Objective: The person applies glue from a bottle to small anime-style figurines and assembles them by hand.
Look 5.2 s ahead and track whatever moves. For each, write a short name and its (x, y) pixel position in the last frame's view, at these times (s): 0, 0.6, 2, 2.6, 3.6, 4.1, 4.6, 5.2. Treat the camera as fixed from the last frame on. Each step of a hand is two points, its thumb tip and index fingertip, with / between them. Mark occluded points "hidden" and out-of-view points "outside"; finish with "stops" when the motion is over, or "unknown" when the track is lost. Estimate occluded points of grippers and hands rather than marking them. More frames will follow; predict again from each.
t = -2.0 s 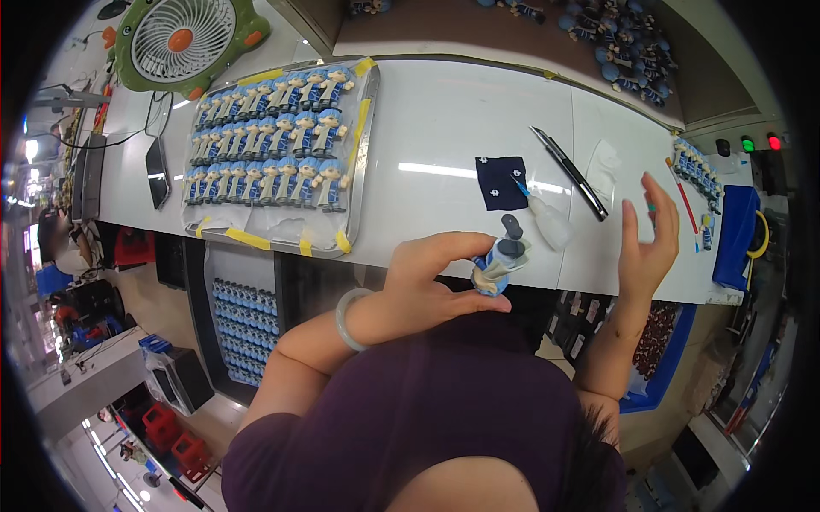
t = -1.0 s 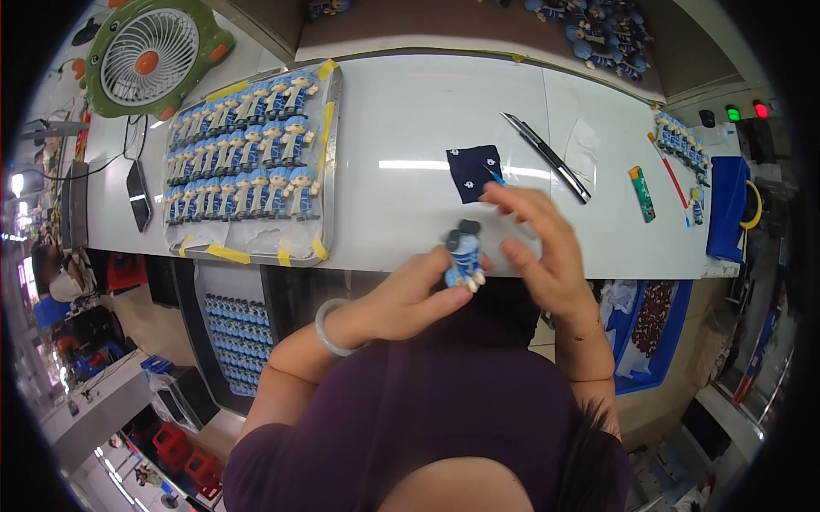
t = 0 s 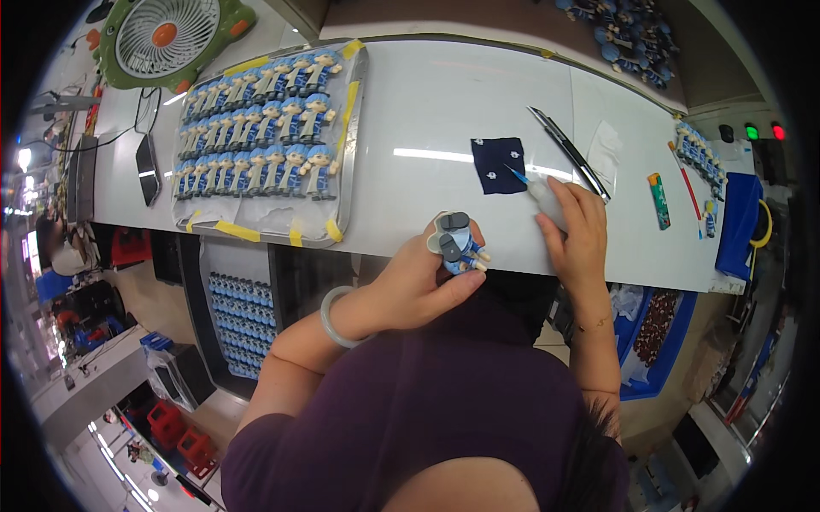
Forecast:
blue-haired anime figurine: (457, 246) (476, 257) (485, 273) (486, 277) (479, 269) (455, 260) (463, 263) (453, 241)
white glue bottle with blue nozzle: (546, 200) (555, 255) (545, 276) (545, 278) (546, 271) (566, 217) (554, 207) (562, 226)
left hand: (473, 282)/(475, 251) (478, 286)/(483, 252) (475, 294)/(484, 256) (470, 289)/(476, 254) (471, 291)/(477, 250) (456, 303)/(469, 258) (453, 300)/(470, 257) (456, 277)/(467, 213)
right hand: (544, 218)/(554, 185) (585, 272)/(560, 231) (564, 274)/(573, 252) (575, 281)/(572, 262) (580, 272)/(581, 254) (559, 225)/(570, 203) (549, 217)/(560, 196) (555, 235)/(566, 209)

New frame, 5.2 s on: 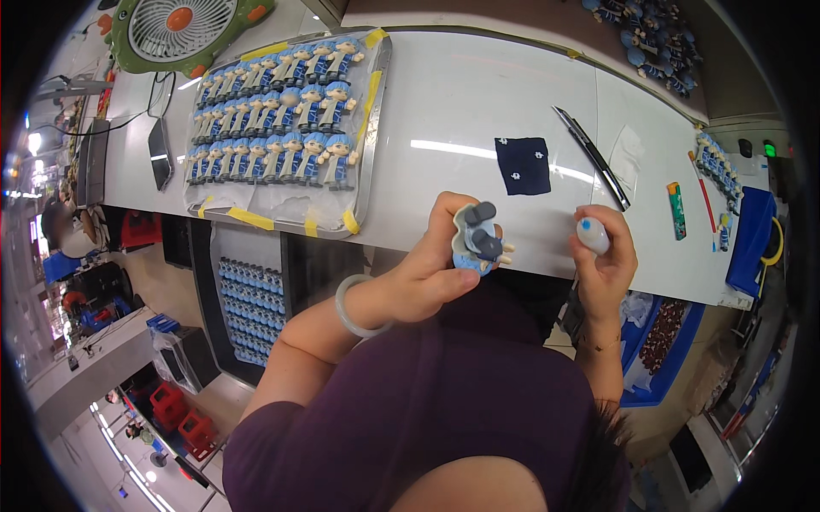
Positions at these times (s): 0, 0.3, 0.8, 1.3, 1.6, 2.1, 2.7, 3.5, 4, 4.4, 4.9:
blue-haired anime figurine: (477, 241) (476, 225) (494, 236) (503, 239) (506, 239) (504, 240) (490, 224) (486, 219) (478, 233) (492, 247) (499, 260)
white glue bottle with blue nozzle: (592, 234) (584, 270) (583, 285) (585, 286) (584, 285) (581, 284) (627, 284) (595, 273) (583, 280) (586, 281) (580, 289)
left hand: (478, 277)/(492, 213) (478, 270)/(507, 229) (480, 270)/(490, 221) (480, 266)/(484, 207) (481, 265)/(486, 208) (481, 263)/(486, 213) (492, 272)/(500, 229) (452, 239)/(499, 253) (479, 303)/(503, 240) (471, 303)/(498, 220) (489, 305)/(499, 257)
right hand: (575, 239)/(588, 214) (566, 275)/(578, 246) (581, 279)/(592, 260) (589, 281)/(593, 267) (589, 280)/(590, 266) (594, 290)/(587, 267) (598, 283)/(628, 257) (569, 282)/(585, 251) (559, 288)/(573, 257) stops

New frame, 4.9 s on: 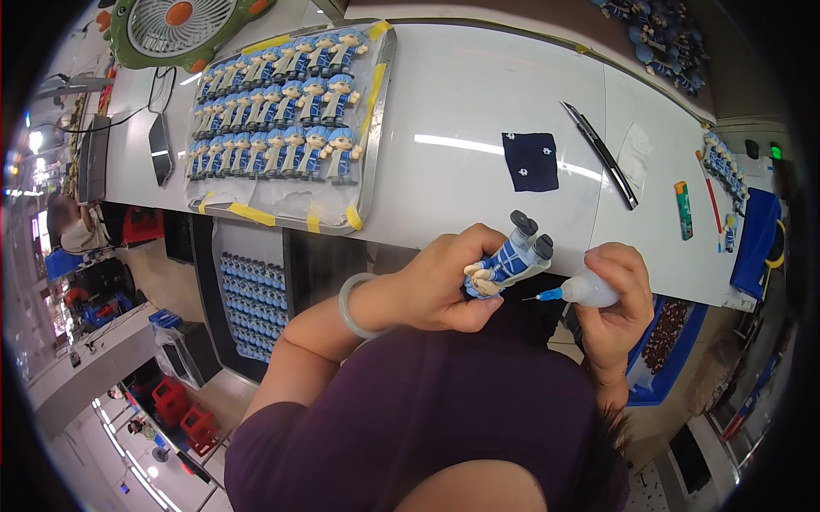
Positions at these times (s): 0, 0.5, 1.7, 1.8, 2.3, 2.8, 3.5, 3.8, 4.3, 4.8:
blue-haired anime figurine: (507, 259) (510, 263) (494, 230) (499, 230) (518, 252) (500, 244) (194, 191) (217, 173) (198, 188) (198, 188)
white glue bottle with blue nozzle: (589, 289) (586, 295) (579, 199) (570, 190) (573, 199) stops
left hand: (497, 304)/(508, 255) (498, 303)/(508, 259) (488, 280)/(492, 233) (487, 280)/(496, 238) (495, 290)/(509, 245) (481, 227)/(491, 203) (173, 193)/(174, 198) (195, 183)/(193, 190) (267, 73)/(255, 57) outside
right hand: (570, 288)/(587, 260) (580, 287)/(592, 271) (577, 216)/(591, 182) (568, 209)/(580, 173) (541, 269)/(546, 226) (483, 300)/(502, 277) (602, 255)/(611, 240) (599, 252)/(603, 241) (581, 254)/(586, 248) (575, 250)/(582, 242)

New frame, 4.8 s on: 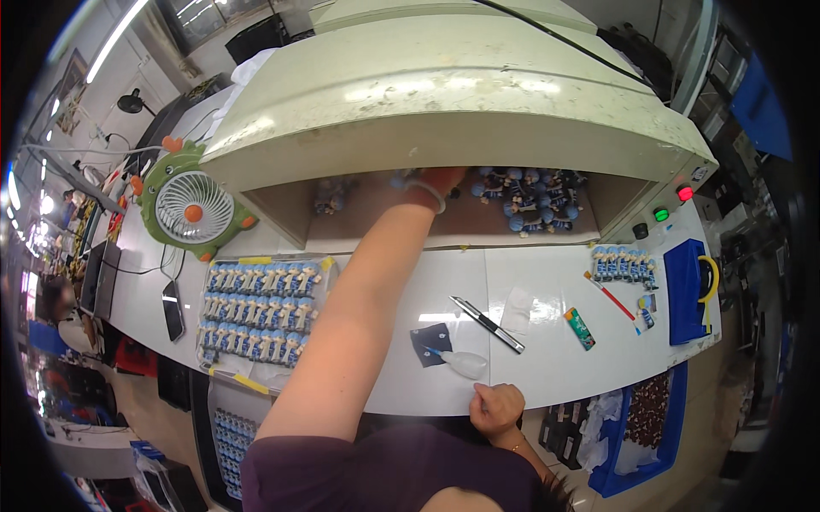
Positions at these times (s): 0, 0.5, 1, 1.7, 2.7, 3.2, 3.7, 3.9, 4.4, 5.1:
blue-haired anime figurine: hidden (451, 228) (417, 399) (419, 394) (420, 399) (428, 403) (425, 408) (428, 405) (417, 417) (390, 399)
left hand: (462, 160)/(460, 141) (441, 233)/(445, 211) (412, 406)/(411, 388) outside (413, 404)/(416, 383) (403, 400)/(423, 382) (398, 405)/(418, 386) (401, 407)/(419, 385) (408, 443)/(425, 406) (408, 421)/(392, 390)
right hand: (481, 393)/(480, 387) (478, 396)/(476, 392) (427, 423)/(436, 407) (423, 405)/(426, 390) (423, 409)/(427, 392) (431, 424)/(446, 396) (432, 431)/(448, 403) (435, 433)/(453, 397) (433, 420)/(431, 395) (474, 377)/(475, 351)

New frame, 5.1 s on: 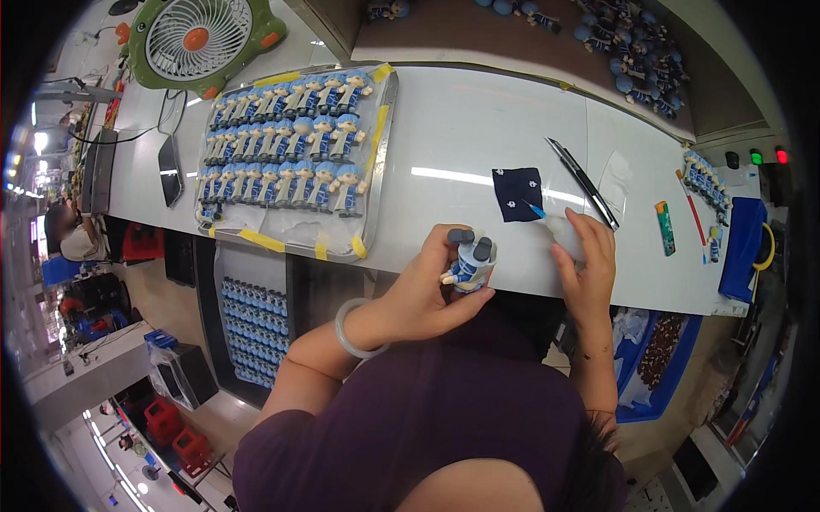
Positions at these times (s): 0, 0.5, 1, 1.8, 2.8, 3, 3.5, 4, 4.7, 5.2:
blue-haired anime figurine: (470, 261) (484, 274) (491, 281) (493, 284) (481, 259) (487, 256) (493, 261) (522, 273) (511, 278) (507, 265)
white glue bottle with blue nozzle: (562, 233) (574, 301) (570, 307) hidden (567, 273) (569, 267) (576, 267) (591, 280) (579, 301) (577, 300)
left hand: (490, 298)/(476, 248) (486, 318)/(490, 267) (487, 319)/(494, 273) (487, 319)/(496, 274) (476, 301)/(480, 271) (484, 290)/(487, 263) (489, 300)/(496, 268) (505, 312)/(527, 270) (504, 305)/(501, 263) (505, 290)/(495, 252)
right hand: (559, 249)/(570, 216) (554, 312)/(562, 274) (568, 298)/(573, 283) unknown

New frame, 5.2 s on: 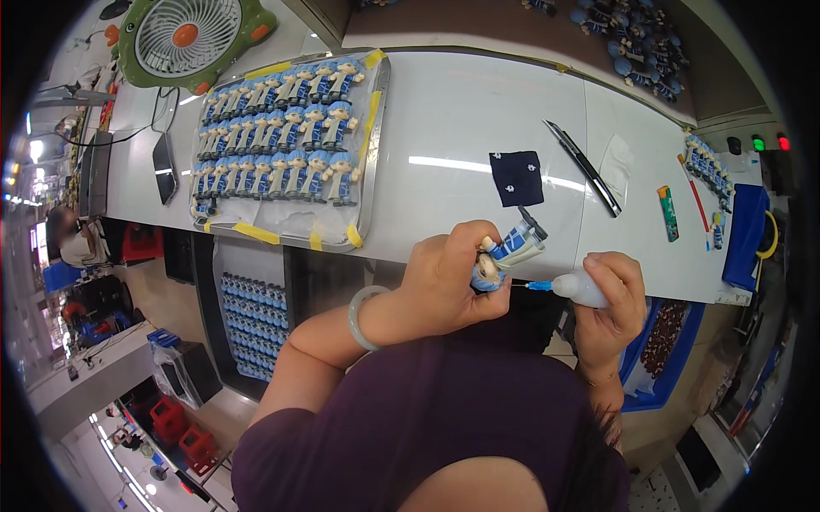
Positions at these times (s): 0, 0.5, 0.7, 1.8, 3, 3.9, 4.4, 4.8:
blue-haired anime figurine: (507, 251) (538, 276) (530, 287) (496, 268) (501, 266) (481, 253) (492, 262) (499, 264)
white glue bottle with blue nozzle: (582, 287) (598, 268) (599, 253) (582, 289) (582, 294) (619, 279) (548, 203) (552, 214)
left hand: (506, 277)/(494, 237) (504, 292)/(520, 271) (513, 316)/(520, 278) (494, 296)/(493, 279) (499, 284)/(495, 245) (490, 287)/(488, 242) (484, 304)/(504, 274) (489, 304)/(503, 291)
right hand: (573, 282)/(587, 262) (557, 285)/(586, 253) (556, 277)/(581, 244) (565, 289)/(576, 264) (590, 294)/(584, 274) (602, 274)/(619, 254) (547, 222)/(559, 182) (548, 236)/(567, 194)

